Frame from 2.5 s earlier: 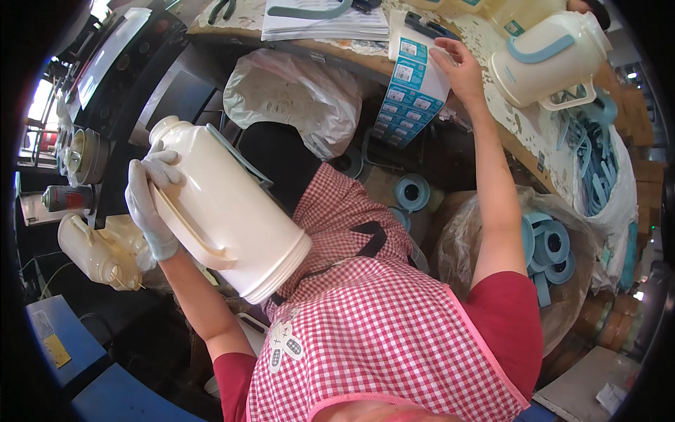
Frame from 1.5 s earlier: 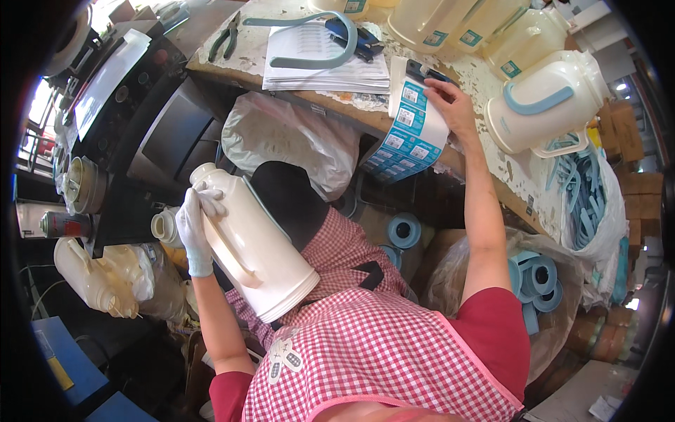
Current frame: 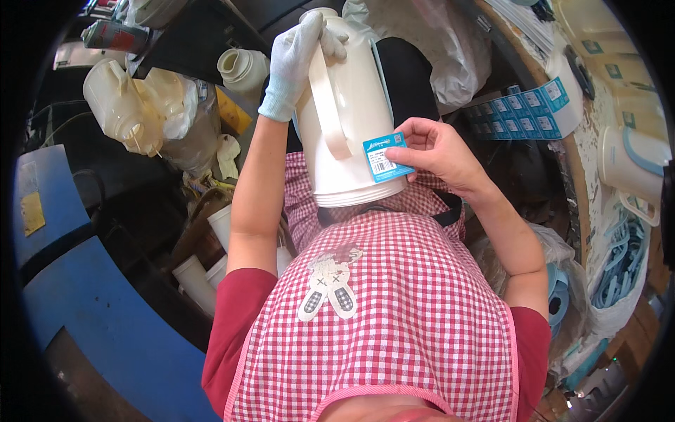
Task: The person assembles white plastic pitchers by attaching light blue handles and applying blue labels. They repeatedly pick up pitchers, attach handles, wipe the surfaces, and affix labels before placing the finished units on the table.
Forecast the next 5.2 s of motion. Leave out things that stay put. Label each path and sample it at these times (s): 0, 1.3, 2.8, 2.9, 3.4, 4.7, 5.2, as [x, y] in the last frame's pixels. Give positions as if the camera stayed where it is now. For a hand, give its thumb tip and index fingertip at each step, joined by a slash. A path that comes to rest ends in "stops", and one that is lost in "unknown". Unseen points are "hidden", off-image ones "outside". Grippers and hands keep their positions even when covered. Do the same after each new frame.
white pitcher with light blue handle: [343, 111] [630, 118] [635, 95] stops
white plastic pitcher body: hidden hidden [292, 106] [310, 99] [363, 118] [212, 116] [251, 107]
left hand: [312, 18]/[327, 50] [463, 20]/outside [296, 237]/[277, 207] [309, 237]/[297, 206] [396, 27]/outside [199, 129]/[158, 105] [328, 121]/[287, 59]
right hand: [389, 153]/[392, 144] [653, 172]/[634, 172] outside outside [380, 18]/[400, 38] [401, 57]/[405, 58] [327, 120]/[294, 104]

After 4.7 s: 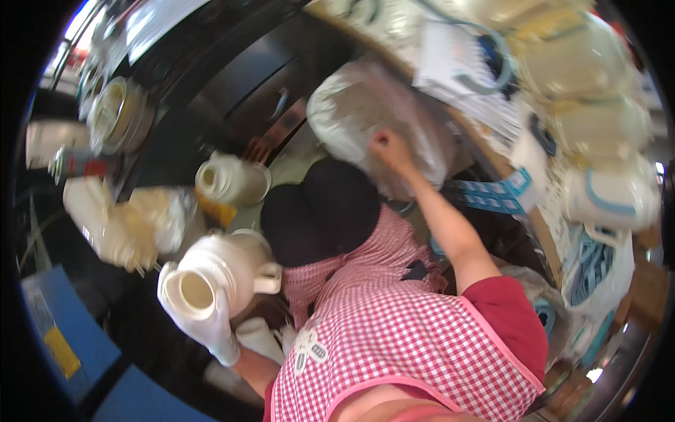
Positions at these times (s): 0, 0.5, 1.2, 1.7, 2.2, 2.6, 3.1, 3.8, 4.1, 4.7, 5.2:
white plastic pitcher body: [224, 274] [271, 268] [290, 356] [328, 233] [346, 241] [340, 249] [338, 258] [329, 266] [328, 269] [338, 241] [338, 241]
blue barcode label: hidden hidden hidden hidden [531, 167] [459, 271] [376, 277] hidden hidden hidden hidden
strip of blue labels: [496, 192] [496, 192] [496, 192] [494, 172] [499, 169] [492, 196] stops
light blue curved handle: [490, 55] [490, 55] [490, 55] [490, 55] [490, 55] [490, 55] [490, 55] [490, 55] [490, 55] [467, 44] [449, 11]
left hand: [217, 288]/[168, 269] [333, 288]/[297, 269] [374, 402]/[290, 357] [271, 134]/[292, 133] [264, 156]/[285, 141] [301, 180]/[300, 166] [295, 175]/[317, 175] [198, 200]/[188, 153] [253, 161]/[257, 149] [421, 65]/[427, 49] [411, 6]/outside
right hand: [369, 143]/[373, 141] [336, 298]/[312, 301] [440, 277]/[442, 265] [516, 168]/[520, 161] [534, 161]/[536, 155] [465, 274]/[471, 279] [377, 274]/[378, 260] [393, 234]/[374, 247] [499, 102]/[492, 100] [483, 62]/[484, 55] [476, 67]/[482, 67]

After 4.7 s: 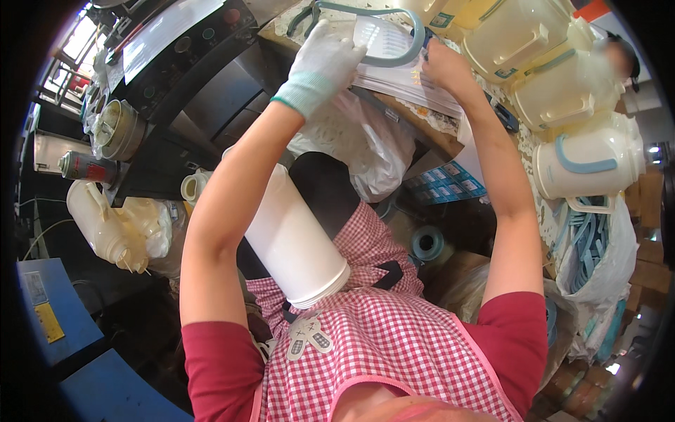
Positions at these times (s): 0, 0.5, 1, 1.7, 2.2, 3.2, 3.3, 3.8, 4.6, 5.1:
white plastic pitcher body: [290, 234] [290, 234] [290, 234] [282, 239] [278, 238] [256, 262] [224, 278] [165, 170] [318, 220] [265, 145]
blue barcode label: hidden hidden hidden hidden hidden hidden hidden [110, 95] [270, 317] [254, 202]
light blue curved handle: [390, 37] [385, 15] hidden hidden hidden [373, 2] stops
small black trimming knife: hidden [418, 61] [416, 51] [295, 204] [294, 301] [463, 121] [475, 106] stops
left hand: [354, 66]/[358, 51] [352, 18]/[358, 8] [215, 188]/[213, 176] [263, 224]/[251, 228] [276, 204]/[253, 169] [182, 168]/[182, 153] [120, 198]/[114, 172] [223, 282]/[224, 243] unknown
right hand: [429, 57]/[430, 52] [417, 62]/[426, 62] [394, 56]/[418, 62] [276, 214]/[305, 200] [281, 300]/[294, 288] [451, 103]/[463, 87] [368, 189]/[354, 187] [154, 10]/outside [412, 94]/[402, 81] [230, 63]/[230, 36]

